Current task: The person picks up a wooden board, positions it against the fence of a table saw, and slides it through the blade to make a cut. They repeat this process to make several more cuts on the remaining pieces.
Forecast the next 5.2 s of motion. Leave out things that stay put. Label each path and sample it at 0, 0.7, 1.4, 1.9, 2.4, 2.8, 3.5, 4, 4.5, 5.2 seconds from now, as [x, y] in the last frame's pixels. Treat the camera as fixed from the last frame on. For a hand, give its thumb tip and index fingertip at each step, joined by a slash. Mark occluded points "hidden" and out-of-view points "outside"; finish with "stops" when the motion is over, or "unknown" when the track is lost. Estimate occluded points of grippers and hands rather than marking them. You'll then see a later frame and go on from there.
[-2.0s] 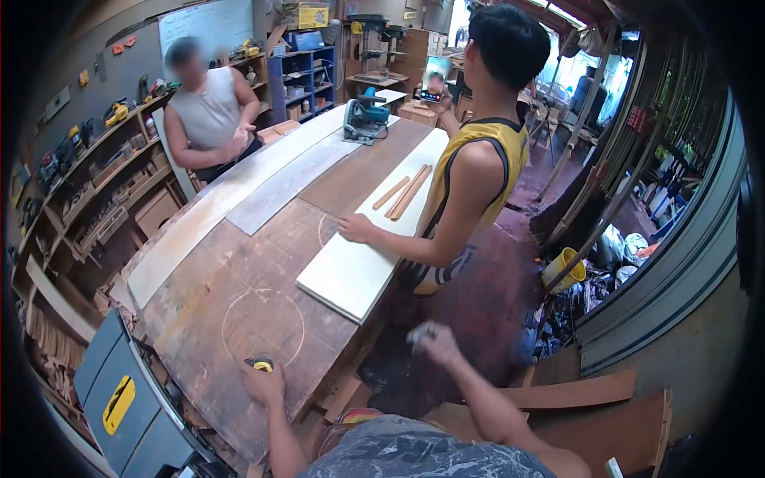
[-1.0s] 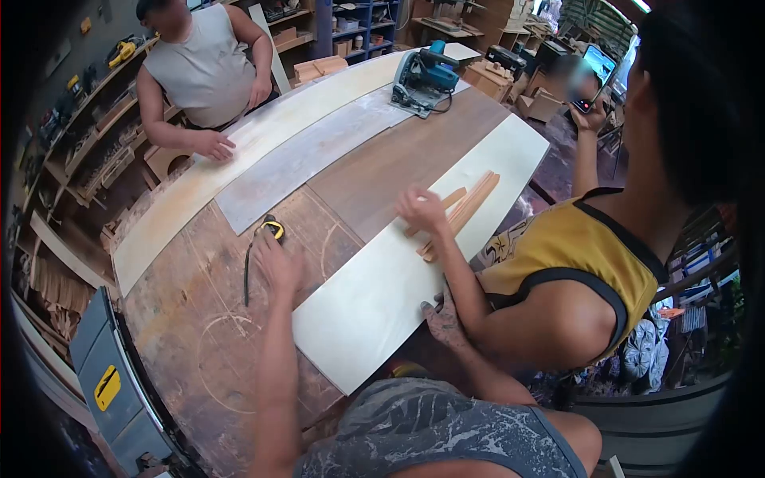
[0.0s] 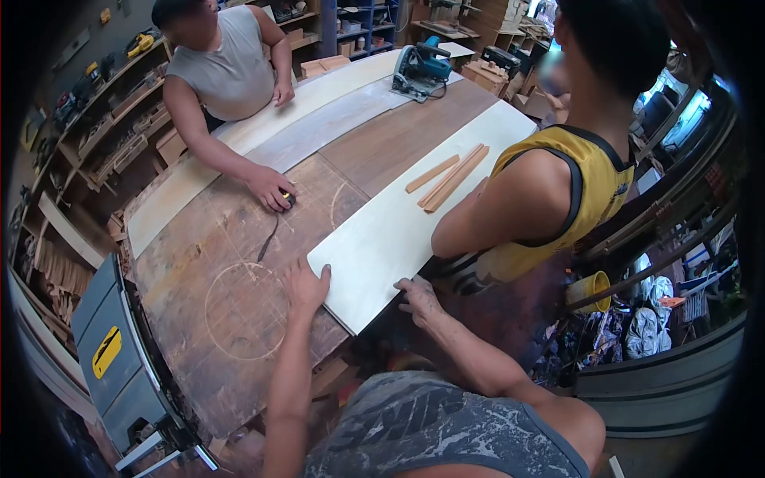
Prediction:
pale plywood board: [416, 215] [419, 203] [409, 207] [406, 205] [416, 201] [426, 195] [399, 246] [283, 424] outside hidden
left hand: [325, 269]/[302, 259] [322, 252]/[300, 253] [329, 285]/[331, 281] [305, 284]/[313, 281] [310, 292]/[318, 290] [314, 303]/[318, 297] [250, 408]/[242, 396] outside unknown
right hand: [394, 285]/[400, 282] [405, 278]/[399, 277] [410, 267]/[409, 268] [420, 230]/[423, 228] [414, 223]/[426, 211] [428, 218]/[434, 203] [422, 264]/[414, 257] [331, 443]/[323, 430] outside unknown

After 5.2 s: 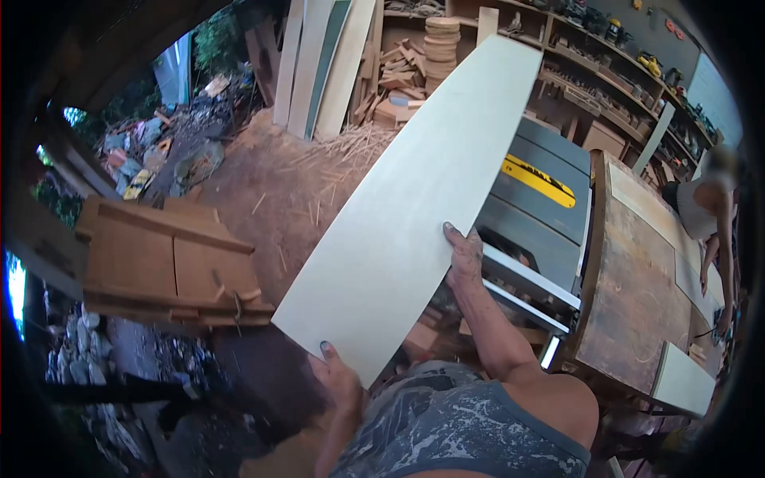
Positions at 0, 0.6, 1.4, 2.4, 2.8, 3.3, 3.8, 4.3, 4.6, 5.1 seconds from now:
pale plywood board: [412, 203] [403, 147] [473, 146] [480, 141] [476, 157] [488, 143] [490, 111] [486, 129] [488, 131] [479, 133]
left hand: [322, 344]/[322, 334] [342, 215]/[351, 221] [340, 143]/[346, 145] [478, 72]/[477, 80] [498, 89]/[500, 94] [494, 92]/[495, 98] [481, 88]/[497, 85] [464, 114]/[474, 116] stops
right hand: [444, 225]/[447, 214] [446, 162]/[444, 168] [492, 153]/[505, 169] [432, 157]/[449, 171] [433, 160]/[450, 172] [430, 166]/[446, 174] [436, 163]/[451, 175] [422, 168]/[447, 172] [422, 170]/[445, 176] [425, 159]/[450, 168]

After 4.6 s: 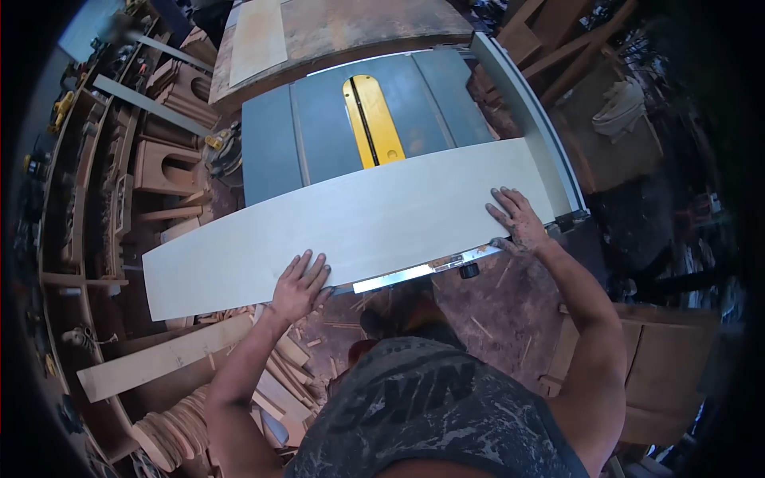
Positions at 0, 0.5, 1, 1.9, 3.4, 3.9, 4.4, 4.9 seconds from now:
pale plywood board: [347, 225] [379, 222] [359, 227] [390, 214] [298, 238] [312, 235] [365, 220] [371, 228]
left hand: [327, 291]/[326, 269] [334, 287]/[333, 266] [286, 275]/[277, 252] [476, 165]/[462, 146] [251, 214]/[246, 208] [259, 212]/[254, 202] [259, 214]/[258, 201] [318, 287]/[310, 265]
right hand: [495, 243]/[489, 205] [487, 250]/[481, 206] [486, 247]/[478, 207] [486, 247]/[481, 205] [489, 247]/[478, 206] [475, 250]/[471, 214] stops

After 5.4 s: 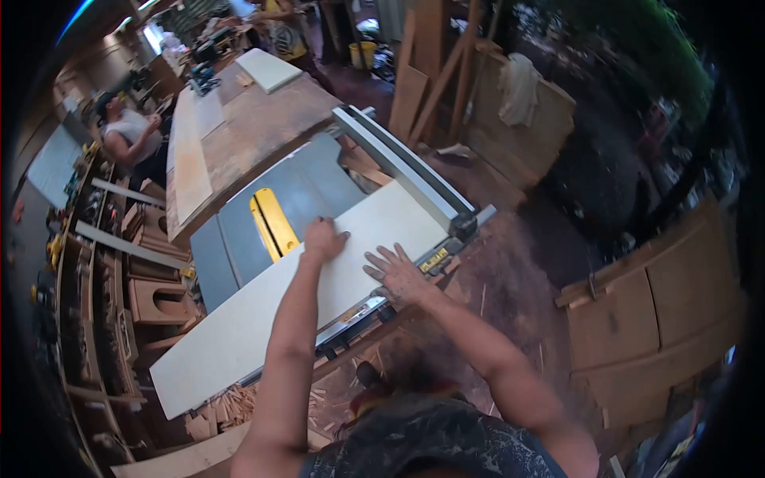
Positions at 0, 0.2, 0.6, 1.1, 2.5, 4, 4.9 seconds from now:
pale plywood board: [296, 293] [312, 285] [281, 303] [266, 319] [269, 314] [273, 308] [277, 310]
left hand: [347, 235]/[329, 227] [349, 230]/[331, 225] [353, 235]/[339, 221] [294, 375]/[275, 366] [260, 369]/[255, 349] [215, 374]/[223, 373] [219, 379]/[222, 376]
right hand: [376, 294]/[366, 268] [378, 293]/[366, 267] [376, 291]/[365, 265] [380, 290]/[363, 265] [381, 273]/[360, 260] stops

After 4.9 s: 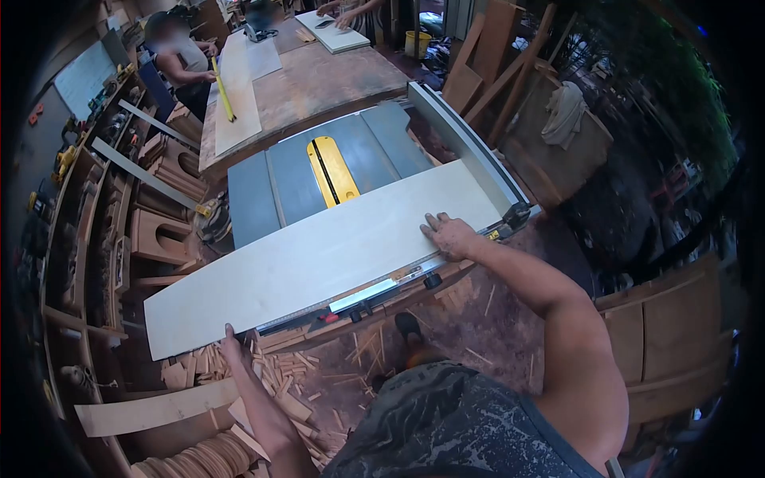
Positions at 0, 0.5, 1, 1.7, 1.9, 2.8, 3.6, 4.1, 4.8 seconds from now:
pale plywood board: [323, 257] [313, 256] [318, 256] [315, 258] [309, 259] [316, 256] [306, 282] [310, 291] [322, 301]
left hand: [228, 324]/[231, 321] [232, 327]/[234, 324] [235, 325]/[234, 326] [236, 335]/[239, 329] [237, 333]/[238, 327] [233, 328]/[236, 321] [219, 346]/[223, 331] [248, 344]/[249, 335] [254, 340]/[259, 324]
right hand: [444, 244]/[427, 226] [442, 241]/[427, 226] [443, 243]/[427, 227] [451, 245]/[428, 228] [451, 243]/[429, 229] [464, 250]/[448, 214] [494, 260]/[472, 252] [483, 250]/[501, 223] [503, 274]/[525, 259]

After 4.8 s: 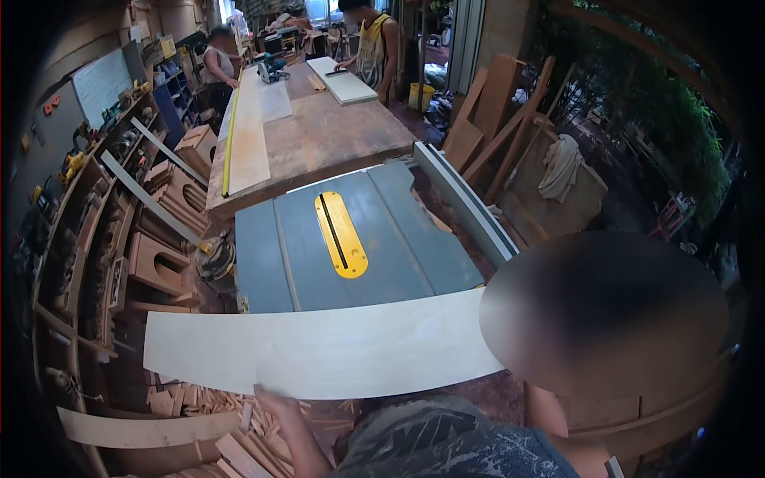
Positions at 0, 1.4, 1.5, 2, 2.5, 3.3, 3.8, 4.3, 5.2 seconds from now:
pale plywood board: [325, 353] [355, 347] [357, 347] [370, 330] [472, 192] [474, 168] [478, 177] [484, 186] [493, 172]
left hand: [254, 383]/[259, 368] [253, 378]/[261, 369] [253, 380]/[262, 371] [195, 416]/[188, 392] [444, 189]/[427, 183] [512, 210]/[508, 210] [519, 210]/[512, 202] [509, 201]/[495, 181] [509, 179]/[505, 158]
right hand: [499, 330]/[521, 316] [493, 330]/[512, 328] [501, 326]/[520, 326] [572, 282]/[572, 295] [540, 225]/[538, 226] [502, 236]/[500, 206] [500, 236]/[495, 208] [499, 240]/[487, 213] [498, 216]/[487, 187]

